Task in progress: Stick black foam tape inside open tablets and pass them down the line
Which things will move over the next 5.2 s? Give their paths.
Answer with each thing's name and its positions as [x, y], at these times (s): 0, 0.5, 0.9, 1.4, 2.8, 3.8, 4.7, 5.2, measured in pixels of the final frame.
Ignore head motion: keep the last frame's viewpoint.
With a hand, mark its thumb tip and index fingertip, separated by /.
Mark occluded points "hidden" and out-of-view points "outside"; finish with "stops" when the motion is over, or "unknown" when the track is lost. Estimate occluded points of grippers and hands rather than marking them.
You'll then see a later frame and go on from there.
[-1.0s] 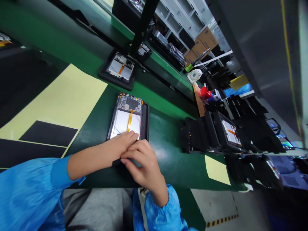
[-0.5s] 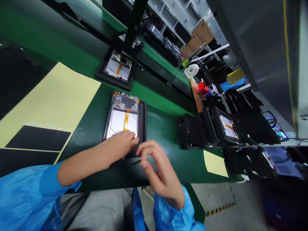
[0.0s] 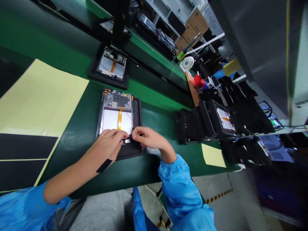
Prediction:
black foam tape strip: [129, 137] [126, 137] [132, 134] [134, 139] [141, 130] [138, 123] [136, 120] [134, 115]
black foam tape strip: [104, 166] [105, 165] [104, 163] [92, 167] [99, 155] [108, 144] [110, 143] [101, 146]
left hand: [120, 139]/[126, 139] [123, 140]/[127, 139] [122, 138]/[126, 138] [115, 139]/[123, 138] [124, 138]/[130, 140] [134, 132]/[130, 135] [134, 133]/[130, 133] [118, 131]/[126, 136]
right hand: [133, 138]/[134, 139] [133, 137]/[132, 139] [137, 134]/[132, 133] [130, 137]/[127, 139] [136, 129]/[134, 130] [131, 120]/[130, 121] [131, 118]/[129, 116] [132, 118]/[132, 111]

